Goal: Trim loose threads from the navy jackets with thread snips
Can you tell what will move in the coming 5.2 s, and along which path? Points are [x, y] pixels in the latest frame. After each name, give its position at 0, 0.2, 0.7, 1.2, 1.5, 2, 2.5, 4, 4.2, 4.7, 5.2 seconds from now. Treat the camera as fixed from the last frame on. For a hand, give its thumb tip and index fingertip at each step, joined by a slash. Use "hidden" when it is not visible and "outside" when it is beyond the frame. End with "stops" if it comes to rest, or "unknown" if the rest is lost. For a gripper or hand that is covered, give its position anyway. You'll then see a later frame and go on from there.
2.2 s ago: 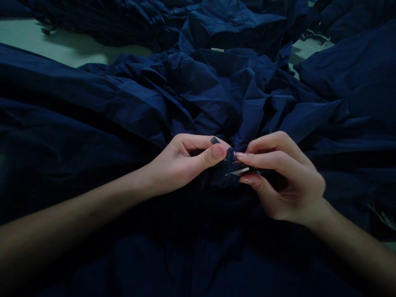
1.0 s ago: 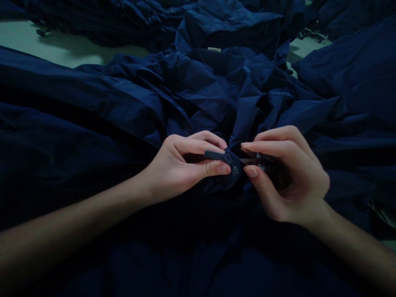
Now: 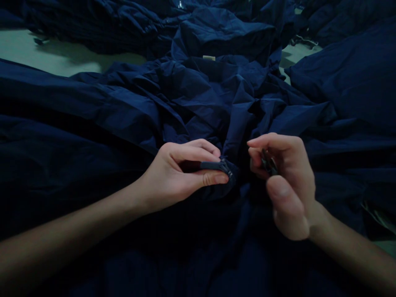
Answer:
thread snips: [269, 163] [252, 165] [239, 170] [263, 158] [261, 171] [257, 175] [261, 173] [244, 178] [244, 178] [254, 173] [265, 157]
navy hooded zip jacket: [207, 206] [207, 207] [207, 209] [206, 210] [207, 209] [206, 208] [205, 214] [209, 218] [209, 218] [208, 215] [210, 215]
left hand: [237, 191]/[229, 180] [236, 187]/[227, 173] [236, 185]/[221, 175] [230, 181]/[224, 174] [225, 176]/[227, 177] [232, 178]/[234, 175] [231, 196]/[233, 193] [235, 202]/[237, 196] [234, 203]/[238, 197] [235, 185]/[233, 187] [234, 191]/[228, 178]
right hand: [256, 177]/[248, 155] [246, 179]/[240, 159] [237, 177]/[230, 168] [251, 169]/[253, 152] [235, 179]/[232, 153] [232, 178]/[242, 168] [228, 194]/[248, 171] [238, 184]/[231, 175] [236, 185]/[231, 179] [236, 189]/[238, 162] [254, 162]/[255, 154]

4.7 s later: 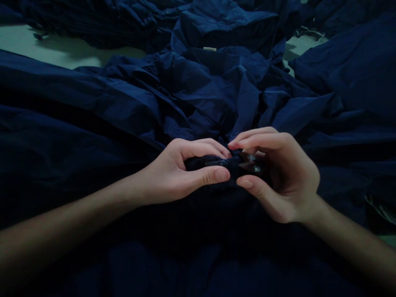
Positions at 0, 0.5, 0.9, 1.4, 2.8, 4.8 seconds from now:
thread snips: [254, 164] [266, 147] [262, 188] [280, 200] [293, 157] hidden
navy hooded zip jacket: [207, 206] [210, 206] [218, 205] [220, 192] [202, 229] hidden
left hand: [235, 177]/[233, 179] [234, 184]/[228, 171] [203, 178]/[217, 190] [197, 167]/[197, 168] [172, 153]/[196, 122] unknown
right hand: [236, 181]/[238, 152] [255, 154]/[256, 145] [251, 178]/[243, 184] [253, 178]/[252, 182] [270, 144]/[236, 137] unknown

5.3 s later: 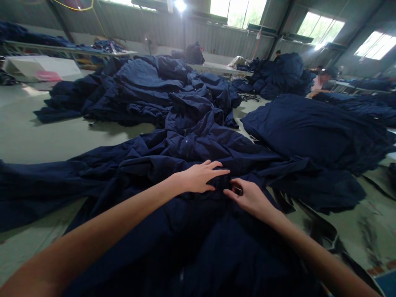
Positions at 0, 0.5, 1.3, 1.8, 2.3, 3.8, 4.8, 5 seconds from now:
thread snips: [237, 191] [235, 166] [218, 171] [221, 172] [218, 176] [232, 165] [231, 170] [227, 169]
navy hooded zip jacket: [192, 210] [189, 198] [189, 166] [189, 163] [189, 194] [189, 197] [188, 184] [187, 192]
left hand: [213, 187]/[228, 172] [214, 184]/[218, 165] [200, 183]/[192, 188] [203, 180]/[203, 185] [204, 180]/[203, 187] [202, 190]/[189, 192] [197, 192]/[199, 185] [196, 183]/[204, 178]
right hand: [226, 189]/[228, 188] [220, 170]/[220, 171] [206, 168]/[214, 182] [211, 173]/[217, 186] [204, 179]/[201, 175] [221, 161]/[223, 165] [220, 165]/[220, 168] [216, 165]/[215, 164]

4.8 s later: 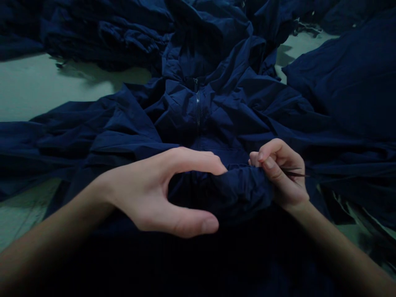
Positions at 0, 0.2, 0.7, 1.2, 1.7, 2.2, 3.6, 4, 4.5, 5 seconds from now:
thread snips: [290, 172] [283, 171] [280, 188] [285, 172] [283, 168] [283, 178] [236, 176] [241, 170] [269, 177] [259, 186]
navy hooded zip jacket: [198, 190] [196, 209] [195, 226] [194, 228] [201, 219] [203, 209] [202, 202] [202, 204] [200, 217] [196, 221]
left hand: [216, 219]/[221, 200] [214, 193]/[232, 186] [225, 205]/[220, 177] [217, 205]/[196, 202] [240, 217]/[227, 209] [242, 200]/[238, 193] [230, 187]/[222, 189] [233, 188]/[229, 186] [228, 198]/[229, 188] [221, 191]/[223, 182]
right hand: [264, 157]/[260, 161] [257, 156]/[253, 153] [239, 175]/[244, 167] [246, 170]/[252, 163] [251, 161]/[247, 158] [259, 156]/[247, 158] [231, 181]/[230, 179] [229, 176]/[228, 164] [247, 188]/[251, 176] [230, 202]/[239, 199]

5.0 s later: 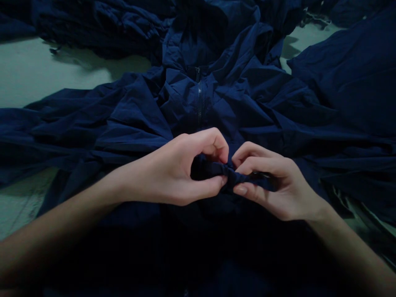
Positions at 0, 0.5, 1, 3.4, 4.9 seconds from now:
thread snips: [263, 177] [296, 151] [292, 152] hidden [265, 156]
navy hooded zip jacket: [198, 210] [199, 211] [201, 211] [213, 199] [193, 208]
left hand: [224, 182]/[225, 172] [220, 196]/[217, 182] [214, 198]/[200, 178] [217, 182]/[224, 161] [221, 155]/[223, 135]
right hand: [233, 192]/[242, 189] [275, 149]/[281, 171] [267, 147]/[285, 170] unknown

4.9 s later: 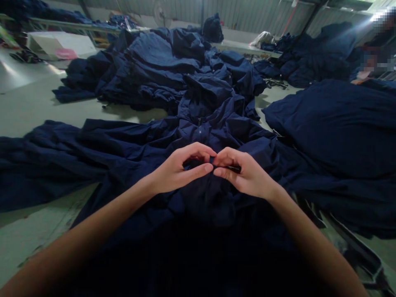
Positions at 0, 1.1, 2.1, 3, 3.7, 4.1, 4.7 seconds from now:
thread snips: [234, 168] [228, 165] [244, 162] [239, 163] [245, 165] [247, 162] [240, 165]
navy hooded zip jacket: [198, 198] [199, 185] [200, 187] [199, 199] [201, 189] [200, 191] [204, 189]
left hand: [212, 168]/[214, 159] [212, 204]/[206, 203] [211, 200]/[201, 192] [210, 189]/[212, 186] [208, 199]/[208, 184] [209, 204]/[201, 198] [215, 207]/[217, 198]
right hand: [212, 170]/[216, 167] [210, 170]/[219, 166] [226, 160]/[225, 164] [220, 161]/[219, 158] [226, 160]/[223, 159] [230, 158]/[228, 159] [223, 160]/[221, 162]

